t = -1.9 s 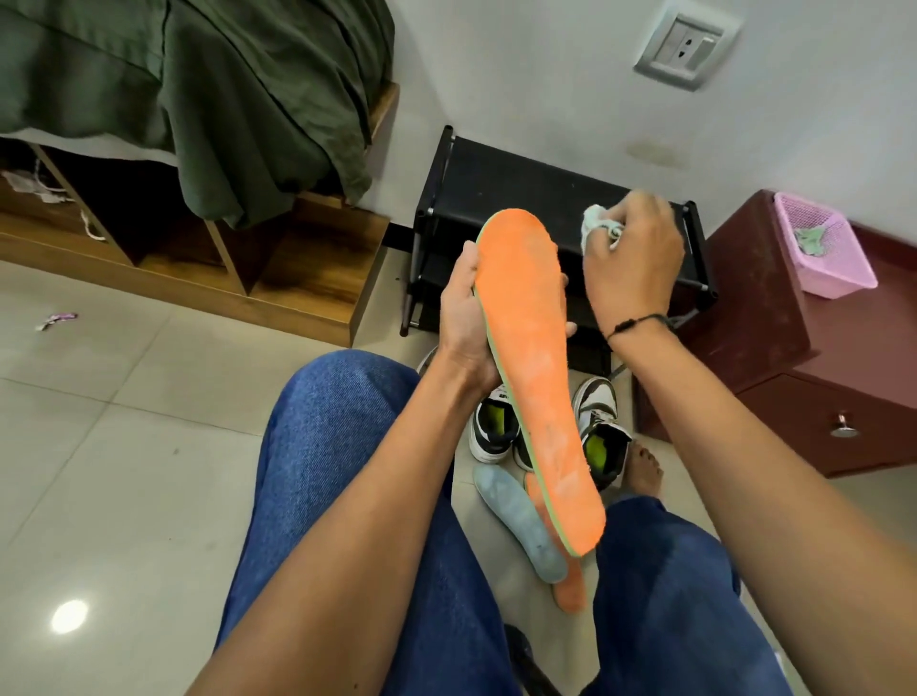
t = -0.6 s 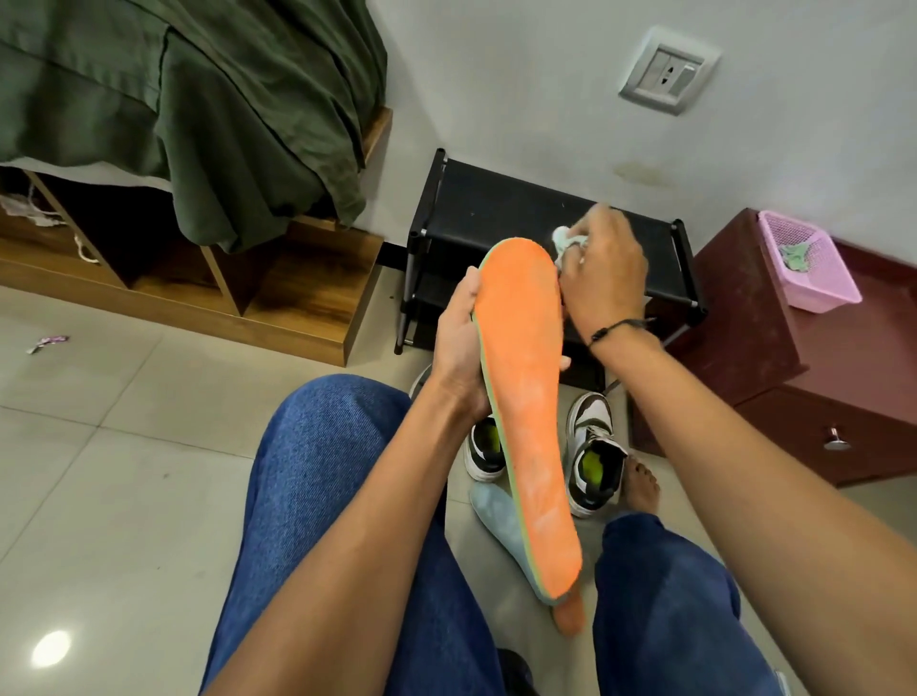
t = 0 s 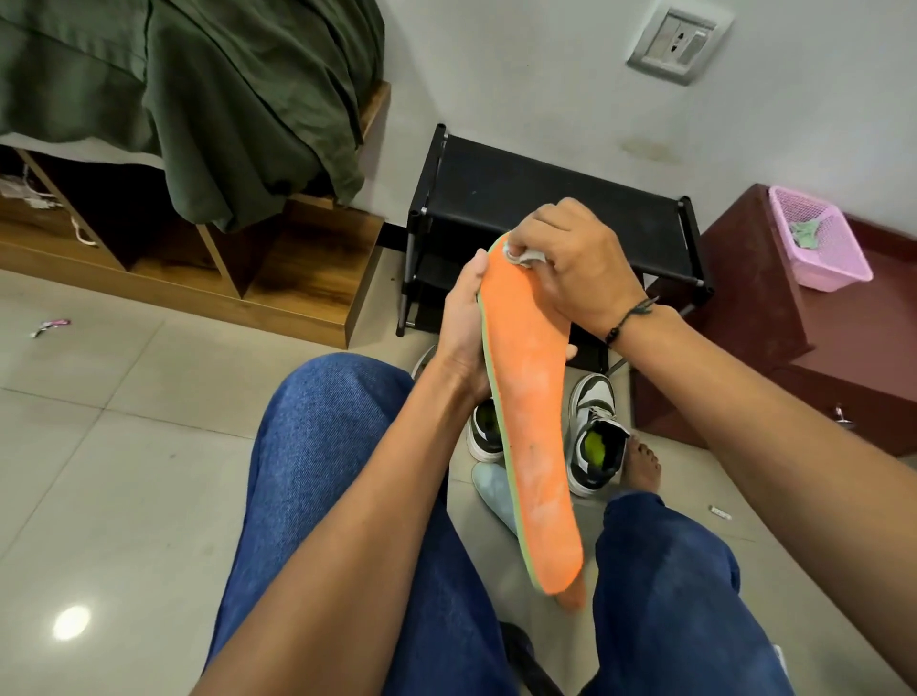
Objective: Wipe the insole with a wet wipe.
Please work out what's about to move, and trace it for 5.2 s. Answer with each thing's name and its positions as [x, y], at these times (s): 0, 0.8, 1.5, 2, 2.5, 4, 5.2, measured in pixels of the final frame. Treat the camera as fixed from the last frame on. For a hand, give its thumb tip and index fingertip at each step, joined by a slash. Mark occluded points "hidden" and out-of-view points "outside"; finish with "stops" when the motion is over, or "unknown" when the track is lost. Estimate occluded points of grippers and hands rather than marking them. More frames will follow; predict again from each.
orange insole with green edge: [530, 405] [521, 392] [518, 387] [521, 383] [530, 384] [512, 402] hidden
crumpled white wet wipe: [524, 255] [543, 229] [518, 343] [497, 278] [535, 251] [479, 325] [496, 325]
left hand: [491, 253]/[550, 269] [478, 249]/[540, 268] [460, 253]/[535, 263] [462, 253]/[529, 260] [467, 252]/[538, 260] [458, 254]/[502, 239] unknown
right hand: [530, 239]/[522, 252] [562, 225]/[541, 224] [521, 340]/[500, 336] [509, 287]/[485, 279] [536, 251]/[518, 250] [481, 319]/[448, 325] [500, 319]/[479, 321]

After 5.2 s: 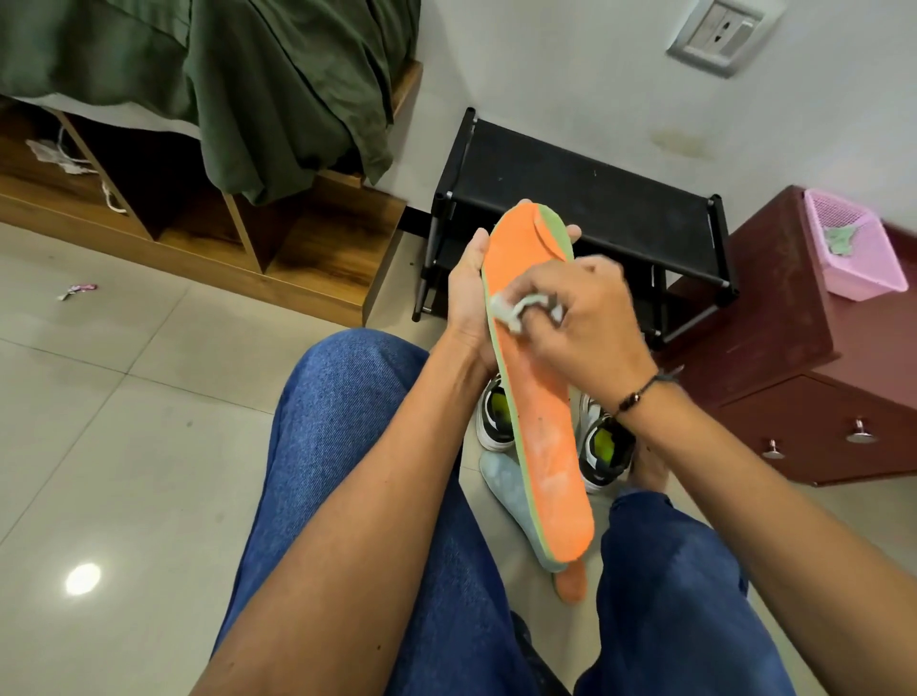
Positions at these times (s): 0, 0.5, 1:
crumpled white wet wipe: [523, 309] [510, 291] [525, 322]

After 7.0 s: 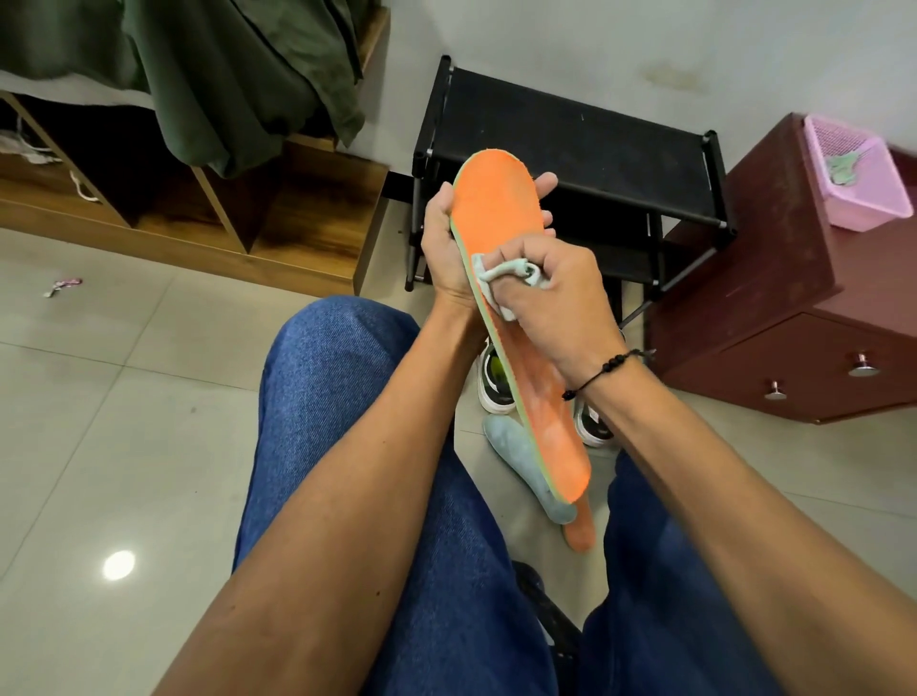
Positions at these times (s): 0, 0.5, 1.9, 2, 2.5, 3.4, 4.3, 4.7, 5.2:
crumpled white wet wipe: [506, 277] [554, 239] [582, 178] [561, 186] [523, 289] [519, 280] [529, 292] [559, 163] [529, 286]
right hand: [494, 278]/[478, 273] [555, 235]/[545, 226] [589, 181]/[577, 175] [571, 181]/[555, 176] [516, 288]/[501, 287] [517, 278]/[502, 283] [518, 287]/[513, 291] [569, 164]/[551, 162] [523, 279]/[525, 280]

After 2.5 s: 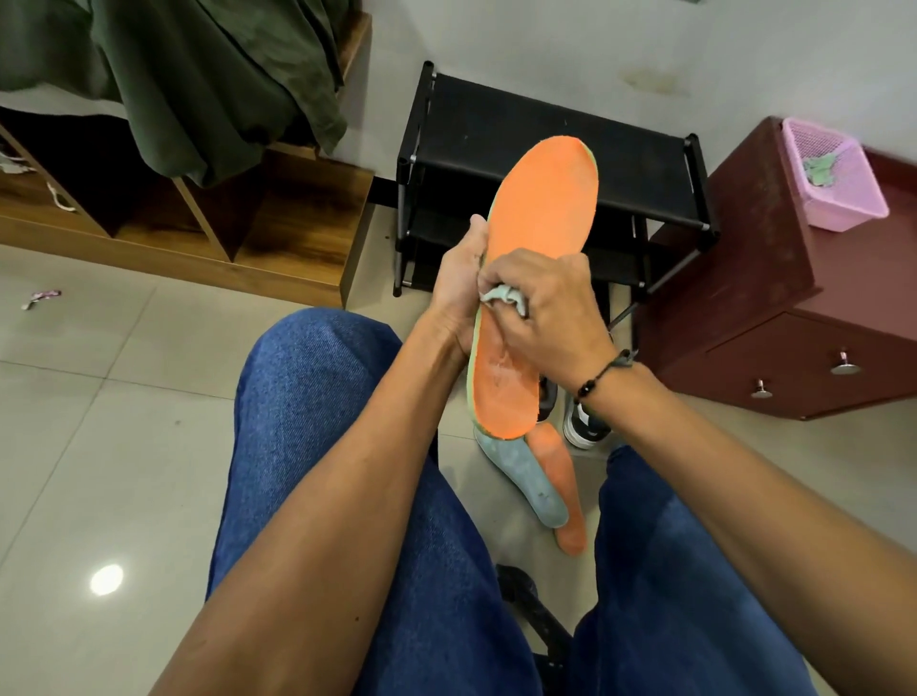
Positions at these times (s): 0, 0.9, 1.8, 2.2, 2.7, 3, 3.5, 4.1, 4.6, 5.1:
orange insole with green edge: [526, 284] [522, 279] [527, 288] [537, 283] [527, 289] [529, 300] stops
crumpled white wet wipe: [504, 299] [501, 289] [511, 301] [538, 172] [511, 295] [515, 234] [572, 158] [547, 206] [544, 239] [557, 202]
left hand: [478, 222]/[535, 248] [495, 233]/[540, 244] [495, 223]/[553, 245] [513, 206]/[570, 215] [485, 211]/[548, 226] [496, 215]/[558, 233] [498, 209]/[565, 236] [507, 207]/[569, 233] [497, 211]/[568, 233] [498, 207]/[561, 232]
right hand: [498, 297]/[482, 297] [498, 287]/[484, 293] [500, 296]/[495, 301] [548, 173]/[530, 171] [503, 288]/[506, 289] [516, 221]/[519, 225] [585, 155]/[578, 149] [555, 192]/[561, 206] [548, 237]/[550, 233] [563, 179]/[569, 187]

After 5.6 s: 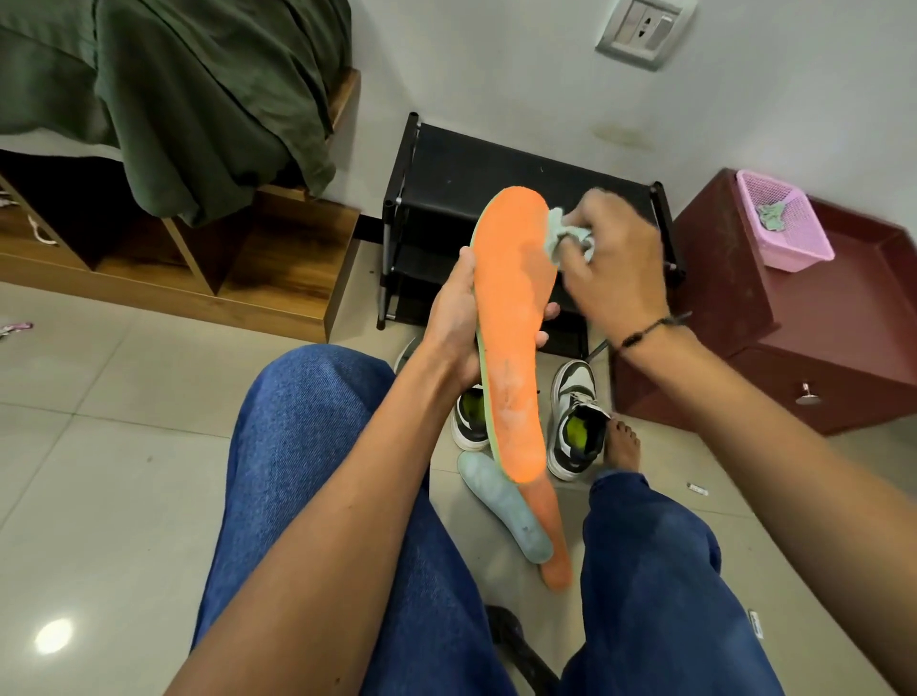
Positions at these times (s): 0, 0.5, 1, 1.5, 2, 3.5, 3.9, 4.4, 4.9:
orange insole with green edge: [510, 330] [513, 337] [510, 328] [502, 335] [501, 323] [481, 318] [495, 311] [484, 309] [491, 326]
crumpled white wet wipe: [565, 235] [533, 269] [538, 235] [511, 347] [546, 254] [476, 347] [504, 308] [475, 314] [500, 218]
left hand: [468, 247]/[531, 272] [476, 255]/[533, 284] [482, 243]/[538, 271] [457, 257]/[527, 286] [477, 253]/[540, 279] [440, 255]/[509, 268] [447, 245]/[530, 276] [421, 253]/[513, 275] [444, 246]/[521, 268]
right hand: [574, 236]/[572, 234] [533, 263]/[544, 275] [552, 230]/[546, 229] [496, 333]/[497, 349] [565, 247]/[549, 239] [473, 341]/[477, 355] [496, 303]/[490, 305] [471, 310]/[459, 315] [505, 217]/[484, 214]

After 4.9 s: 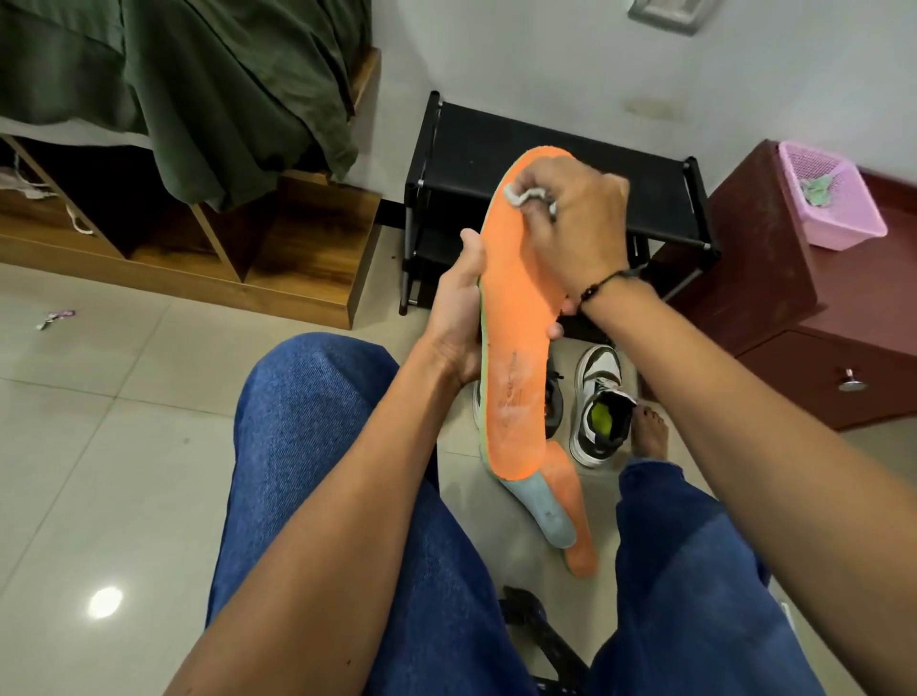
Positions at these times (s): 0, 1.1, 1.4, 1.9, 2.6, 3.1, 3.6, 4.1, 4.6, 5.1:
orange insole with green edge: [519, 309] [509, 287] [496, 268] [526, 264] [521, 256] [523, 262] [529, 259] [525, 256] [533, 256] [515, 254]
crumpled white wet wipe: [529, 197] [513, 280] [504, 332] [552, 235] [509, 324] [498, 326] [523, 214] [499, 338] [529, 219] [510, 333]
left hand: [471, 227]/[550, 249] [449, 230]/[534, 252] [431, 211]/[536, 231] [475, 238]/[552, 265] [480, 238]/[560, 260] [495, 250]/[552, 257] [510, 243]/[559, 252] [492, 247]/[559, 254] [491, 230]/[560, 258] [462, 233]/[536, 259]
right hand: [534, 196]/[512, 193] [518, 278]/[499, 277] [494, 326]/[486, 326] [543, 236]/[528, 230] [499, 321]/[487, 316] [498, 317]/[479, 323] [525, 209]/[505, 206] [497, 323]/[475, 328] [536, 215]/[516, 212] [513, 326]/[486, 321]

